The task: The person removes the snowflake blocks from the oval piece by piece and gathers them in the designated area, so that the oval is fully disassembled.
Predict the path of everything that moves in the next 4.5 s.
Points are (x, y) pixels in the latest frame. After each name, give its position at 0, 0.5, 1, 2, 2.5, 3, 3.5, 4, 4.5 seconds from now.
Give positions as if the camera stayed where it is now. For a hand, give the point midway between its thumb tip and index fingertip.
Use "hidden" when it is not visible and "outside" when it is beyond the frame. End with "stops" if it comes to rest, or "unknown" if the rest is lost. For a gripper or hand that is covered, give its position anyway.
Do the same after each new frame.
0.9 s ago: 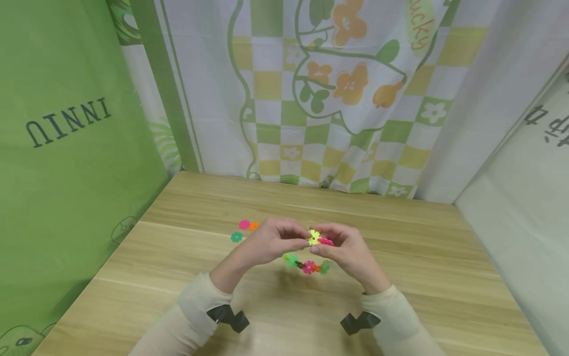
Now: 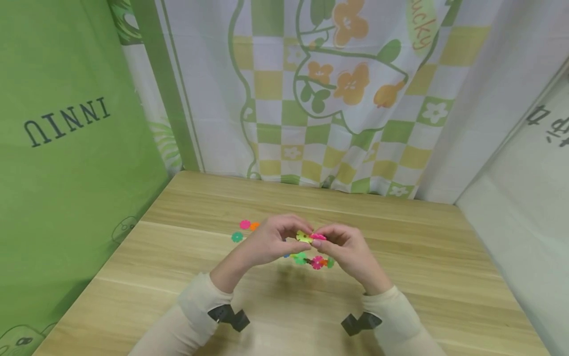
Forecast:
yellow snowflake block: (304, 237) (304, 239) (302, 240) (279, 219) (271, 218) (268, 225) (265, 230) (265, 231) (266, 235)
left hand: (315, 242) (313, 244) (310, 247) (291, 222) (282, 220) (277, 226) (275, 231) (273, 230) (271, 226)

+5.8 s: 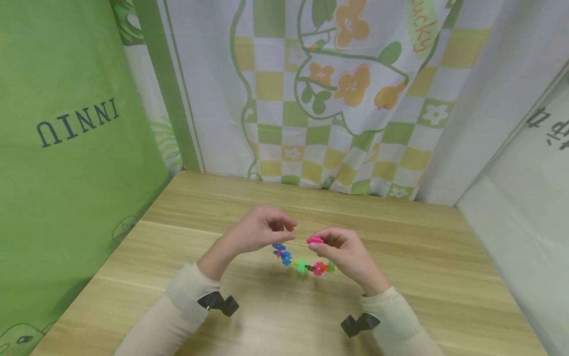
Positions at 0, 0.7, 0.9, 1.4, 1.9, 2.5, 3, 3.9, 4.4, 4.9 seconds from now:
multicolored snowflake block chain: (317, 268) (317, 266) (318, 267) (317, 268) (313, 269) (318, 274) (318, 278) stops
pink snowflake block: (315, 240) (314, 241) (314, 242) (311, 243) (305, 235) (302, 238) (301, 240) (292, 235) (278, 233) (270, 237)
left hand: (299, 233) (311, 243) (313, 243) (312, 246) (306, 238) (310, 241) (311, 243) (301, 238) (285, 235) (280, 238)

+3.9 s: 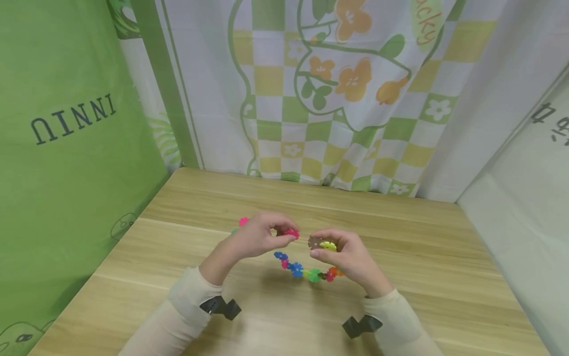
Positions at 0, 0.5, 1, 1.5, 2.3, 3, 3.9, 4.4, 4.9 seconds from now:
multicolored snowflake block chain: (319, 276) (319, 277) (319, 278) (316, 280) (314, 281) (314, 281) (311, 280) (312, 279) (305, 277)
pink snowflake block: (292, 233) (277, 231) (270, 235) (264, 240) stops
left hand: (300, 236) (285, 233) (280, 236) (273, 241) (269, 234) (285, 233) (305, 250) (309, 254) (310, 252)

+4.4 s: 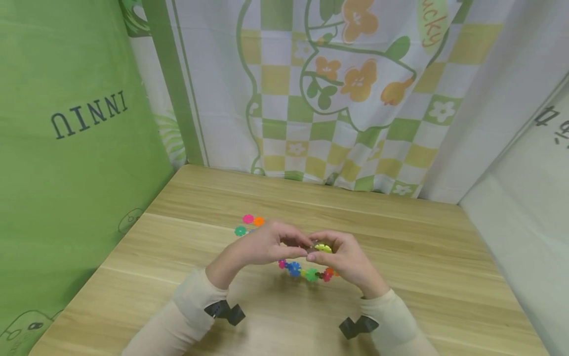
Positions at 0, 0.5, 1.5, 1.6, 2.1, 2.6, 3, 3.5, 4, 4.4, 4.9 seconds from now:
brown snowflake block: (312, 247) (310, 246) (305, 239) (304, 239) (304, 238) (302, 239) (301, 239) (295, 236) (283, 224) (276, 224) (277, 226)
yellow snowflake block: (324, 248) (323, 245) (316, 240) (316, 239) (315, 237) (315, 238) (314, 237) (319, 234) stops
left hand: (313, 250) (314, 248) (313, 244) (313, 244) (311, 243) (310, 245) (309, 244) (303, 234) (292, 220) (285, 224) (285, 227)
right hand: (309, 248) (310, 245) (314, 244) (316, 243) (317, 242) (317, 244) (316, 243) (321, 237) stops

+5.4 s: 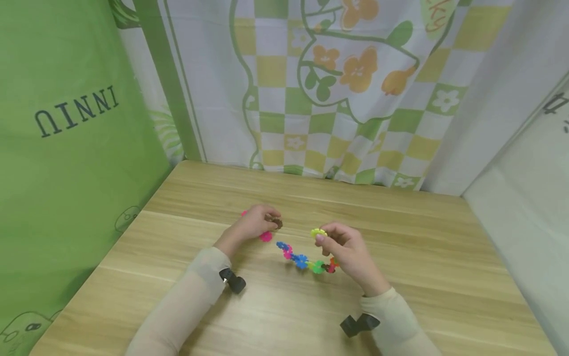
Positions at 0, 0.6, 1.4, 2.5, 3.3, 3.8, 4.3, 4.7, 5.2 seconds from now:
yellow snowflake block: (318, 232) (318, 234) (317, 237) (307, 238) (297, 232) (290, 229) (285, 232) (280, 240) (276, 243)
left hand: (283, 222) (294, 219) (321, 238) (316, 242) (307, 238) (301, 232) (293, 234) (288, 240) (284, 240)

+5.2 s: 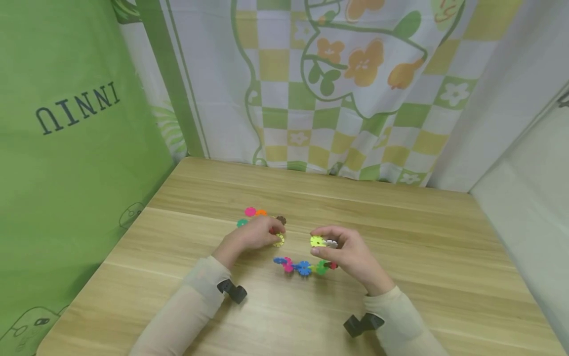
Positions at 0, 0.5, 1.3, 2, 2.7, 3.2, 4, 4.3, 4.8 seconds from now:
multicolored snowflake block chain: (319, 268) (321, 267) (323, 268) (322, 273) (329, 277) stops
yellow snowflake block: (317, 241) (319, 241) (321, 241) (318, 239) (312, 239) (312, 239) (313, 239) (305, 234) (290, 222)
left hand: (287, 237) (288, 232) (318, 239) (317, 240) (317, 245) (322, 244) (318, 244) (317, 236) (300, 225)
right hand: (314, 242) (315, 241) (318, 241) (320, 238) (324, 241) stops

